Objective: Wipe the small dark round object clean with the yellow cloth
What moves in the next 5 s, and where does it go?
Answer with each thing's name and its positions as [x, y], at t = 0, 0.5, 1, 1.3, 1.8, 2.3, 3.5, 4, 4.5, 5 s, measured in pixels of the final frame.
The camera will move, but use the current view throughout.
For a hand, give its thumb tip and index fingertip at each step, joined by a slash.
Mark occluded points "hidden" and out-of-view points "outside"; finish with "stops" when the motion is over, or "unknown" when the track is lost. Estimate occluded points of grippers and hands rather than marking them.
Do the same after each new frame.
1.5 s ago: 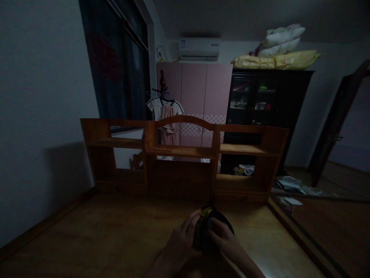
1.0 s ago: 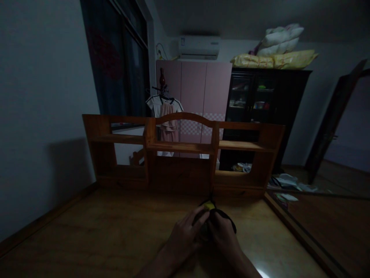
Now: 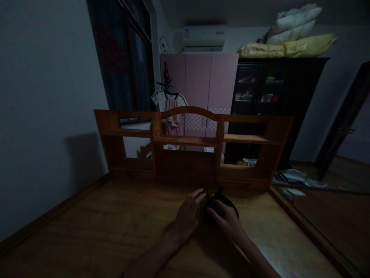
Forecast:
small dark round glass object: [203, 208] [206, 214] [207, 214] [206, 215] [206, 214] [207, 211] [204, 209] [202, 209] [203, 208] [199, 210]
yellow cloth with dark backing: [220, 206] [219, 206] [220, 206] [220, 207] [218, 207] [220, 205] [219, 205] [214, 206] [214, 207] [210, 208]
left hand: [199, 210]/[205, 195] [202, 217]/[214, 204] [211, 228]/[211, 201] [209, 224]/[211, 202] [205, 220]/[210, 204] [203, 215]/[214, 208] [206, 214]/[205, 199] [200, 218]/[204, 203] [202, 216]/[205, 202] [196, 208]/[198, 200]
right hand: [210, 209]/[214, 212] [213, 210]/[210, 209] [218, 209]/[217, 213] [217, 209]/[217, 215] [216, 210]/[216, 216] [218, 213]/[215, 212] [217, 213]/[215, 216] [215, 215]/[212, 219] [215, 212]/[213, 216] [211, 212]/[215, 196]

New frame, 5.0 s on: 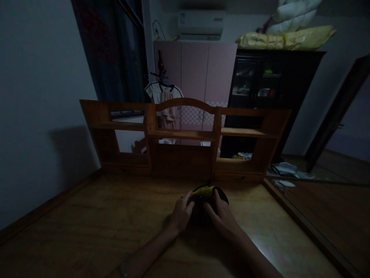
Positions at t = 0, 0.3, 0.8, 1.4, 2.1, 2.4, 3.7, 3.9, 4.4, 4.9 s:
small dark round glass object: [195, 203] [195, 206] [193, 201] [197, 202] [199, 205] [198, 202] [199, 203] [199, 203] [201, 206] [202, 207]
left hand: [192, 201]/[194, 193] [192, 200]/[194, 193] [190, 199]/[191, 191] [194, 210]/[198, 195] [202, 209]/[202, 197] [201, 207]/[201, 199] [201, 207]/[200, 196] [202, 208]/[200, 196] [208, 219]/[205, 195] [208, 218]/[207, 195]
right hand: [207, 205]/[211, 190] [208, 200]/[212, 186] [206, 203]/[203, 190] [208, 210]/[203, 192] [210, 207]/[203, 196] [211, 205]/[201, 191] [215, 209]/[205, 191] [214, 207]/[206, 191] [213, 205]/[209, 193] [214, 205]/[210, 193]

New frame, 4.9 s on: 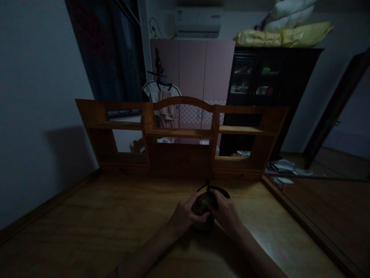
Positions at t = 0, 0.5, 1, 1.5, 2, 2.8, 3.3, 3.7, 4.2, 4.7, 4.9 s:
left hand: [207, 215]/[205, 193] [207, 205]/[206, 199] [207, 204]/[208, 198] [209, 215]/[204, 193] [212, 219]/[208, 190] [213, 224]/[199, 184] [213, 220]/[205, 188] [212, 224]/[205, 188] [210, 228]/[205, 188] [211, 231]/[208, 193] [212, 229]/[207, 192]
right hand: [212, 203]/[208, 191] [213, 199]/[210, 188] [212, 201]/[206, 191] [217, 203]/[207, 189] [220, 202]/[212, 192] [219, 204]/[211, 193] [217, 202]/[210, 192] [215, 202]/[208, 193] [216, 207]/[208, 197] stops

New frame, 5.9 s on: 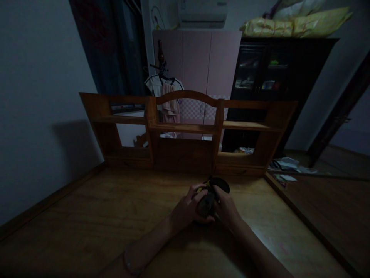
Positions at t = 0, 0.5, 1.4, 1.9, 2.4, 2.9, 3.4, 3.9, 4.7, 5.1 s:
small dark round glass object: [205, 203] [207, 205] [202, 200] [204, 201] [204, 198] [205, 201] [205, 202] [197, 191] [201, 195] [199, 191]
yellow cloth with dark backing: [217, 189] [218, 195] [210, 195] [208, 215] [208, 215] [207, 219] [206, 222] [205, 202] [203, 211] [202, 211]
left hand: [212, 222]/[207, 191] [213, 223]/[212, 193] [208, 210]/[206, 188] [205, 204]/[207, 189] [203, 204]/[210, 187] [205, 211]/[210, 187] [207, 216]/[208, 189] [204, 204]/[197, 180] [205, 208]/[201, 183] [201, 201]/[199, 179]
right hand: [215, 198]/[209, 188] [216, 198]/[211, 190] [211, 199]/[209, 184] [212, 195]/[209, 192] [214, 196]/[209, 186] [213, 196]/[211, 194] [213, 197]/[209, 193] [211, 187]/[214, 178] [210, 192]/[209, 182] [209, 193]/[207, 182]

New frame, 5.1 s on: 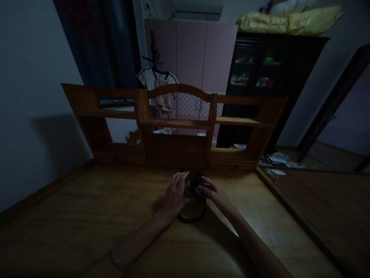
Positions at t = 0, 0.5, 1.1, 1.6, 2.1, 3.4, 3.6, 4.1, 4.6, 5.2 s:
small dark round glass object: [191, 185] [190, 186] [197, 190] [197, 193] [197, 195] [198, 196] [197, 197] [197, 196] [196, 194] [195, 192]
yellow cloth with dark backing: [194, 205] [194, 206] [196, 208] [197, 206] [195, 211] [193, 215] [193, 216] [193, 215] [192, 214] [192, 211]
left hand: [193, 195]/[191, 174] [197, 197]/[190, 174] [200, 203]/[196, 180] [198, 204]/[199, 181] [198, 204]/[200, 183] [197, 205]/[199, 183] [197, 205]/[200, 184] [195, 205]/[200, 183] [196, 204]/[199, 182] [197, 202]/[197, 180]
right hand: [200, 187]/[199, 176] [201, 185]/[198, 182] [202, 191]/[198, 181] [202, 190]/[199, 182] [202, 194]/[198, 181] [202, 194]/[199, 182] [202, 193]/[200, 182] [202, 188]/[197, 184] [203, 188]/[198, 188] [203, 186]/[198, 178]

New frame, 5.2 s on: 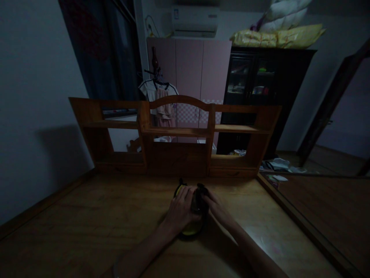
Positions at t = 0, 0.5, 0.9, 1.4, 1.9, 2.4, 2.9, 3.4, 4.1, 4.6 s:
yellow cloth with dark backing: [194, 222] [193, 221] [191, 225] [197, 229] [191, 227] [192, 224] [202, 223] [202, 224] [199, 217] [199, 217]
left hand: [199, 212]/[198, 189] [199, 211]/[197, 188] [199, 216]/[201, 191] [200, 215]/[199, 190] [196, 213]/[199, 189] [199, 212]/[202, 186] [200, 214]/[204, 190] [200, 216]/[204, 190] [200, 209]/[193, 183] [202, 212]/[195, 185]
right hand: [204, 195]/[199, 187] [201, 199]/[198, 189] [202, 199]/[199, 190] [202, 198]/[199, 199] [201, 199]/[199, 191] [205, 196]/[201, 185] [209, 198]/[204, 193] [209, 200]/[205, 192] [209, 188]/[201, 181] [205, 196]/[200, 185]

